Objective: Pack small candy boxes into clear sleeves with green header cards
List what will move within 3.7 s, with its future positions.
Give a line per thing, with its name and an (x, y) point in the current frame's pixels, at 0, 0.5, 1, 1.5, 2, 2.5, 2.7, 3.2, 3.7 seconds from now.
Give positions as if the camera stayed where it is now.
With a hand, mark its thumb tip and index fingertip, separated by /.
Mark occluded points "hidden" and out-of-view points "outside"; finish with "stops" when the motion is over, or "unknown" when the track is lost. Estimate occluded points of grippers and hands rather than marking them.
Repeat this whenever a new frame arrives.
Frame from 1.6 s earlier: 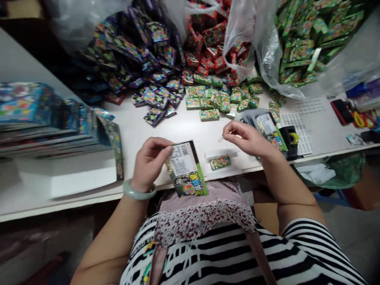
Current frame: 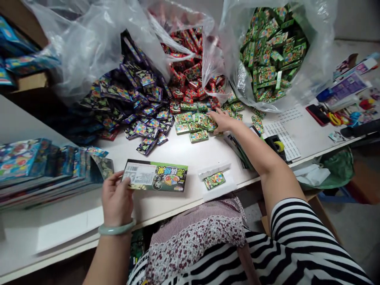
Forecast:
clear sleeve with green header card: (156, 176) (163, 180) (163, 180) (164, 179) (154, 178) (156, 181) (160, 180) (157, 178) (147, 180)
small green candy box: (208, 123) (185, 147) (169, 164) (194, 152) (189, 168) (190, 169) (188, 167) hidden hidden
left hand: (130, 176)/(122, 176) (177, 163)/(172, 158) (168, 163)/(163, 156) (177, 188)/(172, 161) (167, 189)/(154, 161) (169, 192)/(160, 164) (173, 193)/(162, 164) (169, 189)/(156, 164) (161, 187)/(144, 164)
right hand: (216, 134)/(207, 116) (186, 159)/(184, 134) (181, 167)/(184, 159) (194, 168)/(182, 148) (193, 183)/(177, 164) (196, 176)/(178, 167) (193, 178)/(172, 163) (182, 173)/(172, 158) (189, 102)/(190, 98)

